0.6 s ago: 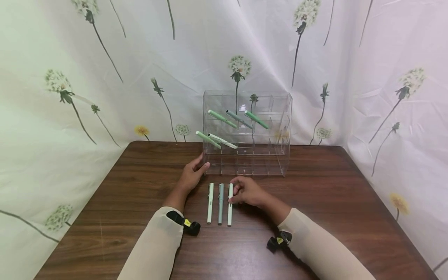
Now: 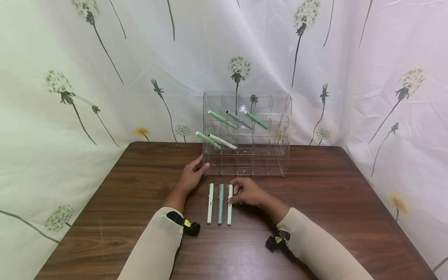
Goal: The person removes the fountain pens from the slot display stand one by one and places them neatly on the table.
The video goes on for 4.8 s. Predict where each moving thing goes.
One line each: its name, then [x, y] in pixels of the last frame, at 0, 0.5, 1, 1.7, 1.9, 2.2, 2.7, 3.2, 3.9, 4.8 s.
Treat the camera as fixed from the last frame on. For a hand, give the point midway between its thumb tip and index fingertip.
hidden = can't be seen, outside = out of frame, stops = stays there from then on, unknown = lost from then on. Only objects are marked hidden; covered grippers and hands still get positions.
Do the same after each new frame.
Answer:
right hand: [220, 192] [220, 191] [219, 190] [222, 186] [221, 181] [219, 172] [220, 156] [218, 142] [212, 141] [210, 141]

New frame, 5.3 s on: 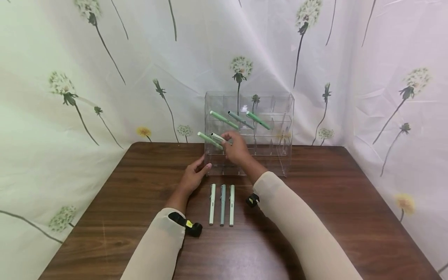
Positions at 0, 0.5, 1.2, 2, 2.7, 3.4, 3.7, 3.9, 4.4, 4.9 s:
whitish fountain pen with dark cap end: [223, 141] [226, 139] [231, 134] [240, 130] [239, 151] [242, 164] [243, 168] [244, 174] [249, 187] [248, 195]
right hand: [212, 140] [214, 138] [219, 132] [229, 122] [230, 133] [232, 148] [233, 153] [234, 159] [239, 173] [238, 182]

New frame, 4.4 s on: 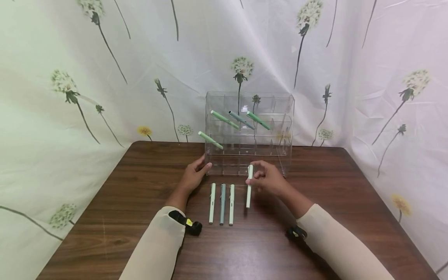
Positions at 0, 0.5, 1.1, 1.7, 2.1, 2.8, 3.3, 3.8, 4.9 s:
whitish fountain pen with dark cap end: [249, 187] [248, 194] [244, 202] [242, 203] stops
right hand: [239, 172] [238, 181] [234, 188] [232, 189] [232, 191] [231, 192] [230, 192] [230, 191] [233, 176]

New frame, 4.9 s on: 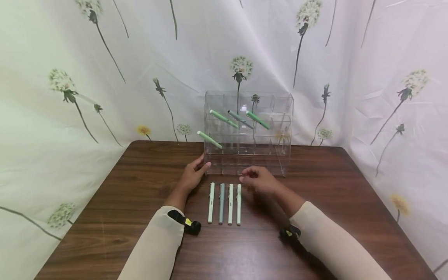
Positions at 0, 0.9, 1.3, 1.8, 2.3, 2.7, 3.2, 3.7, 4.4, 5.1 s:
light green fountain pen: [210, 140] [210, 140] [210, 140] [210, 140] [210, 140] [210, 139] [211, 139] [214, 135] [221, 127] [227, 139]
right hand: [232, 176] [215, 149] [212, 143] [205, 139] [201, 140] [199, 138] [200, 138] [203, 132] [210, 125] [216, 136]

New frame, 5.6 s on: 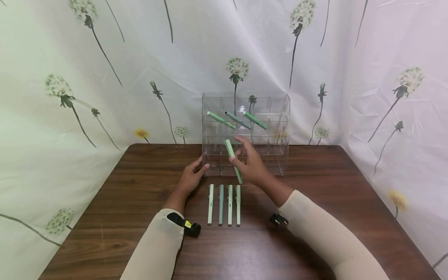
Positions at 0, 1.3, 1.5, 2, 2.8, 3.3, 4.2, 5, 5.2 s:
light green fountain pen: [234, 161] [249, 192] [250, 197] [250, 200] [249, 203] stops
right hand: [223, 146] [240, 179] [239, 183] [240, 187] [238, 190] [238, 192] stops

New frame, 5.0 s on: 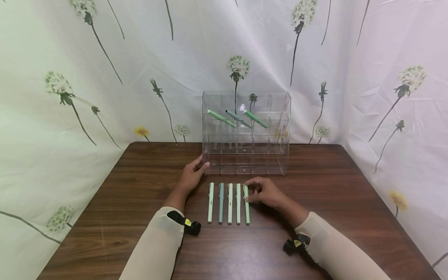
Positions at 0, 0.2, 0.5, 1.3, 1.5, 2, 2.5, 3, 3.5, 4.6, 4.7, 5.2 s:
right hand: [236, 192] [236, 192] [236, 192] [238, 187] [238, 184] [239, 171] [244, 151] [247, 131] [249, 118] [244, 118] stops

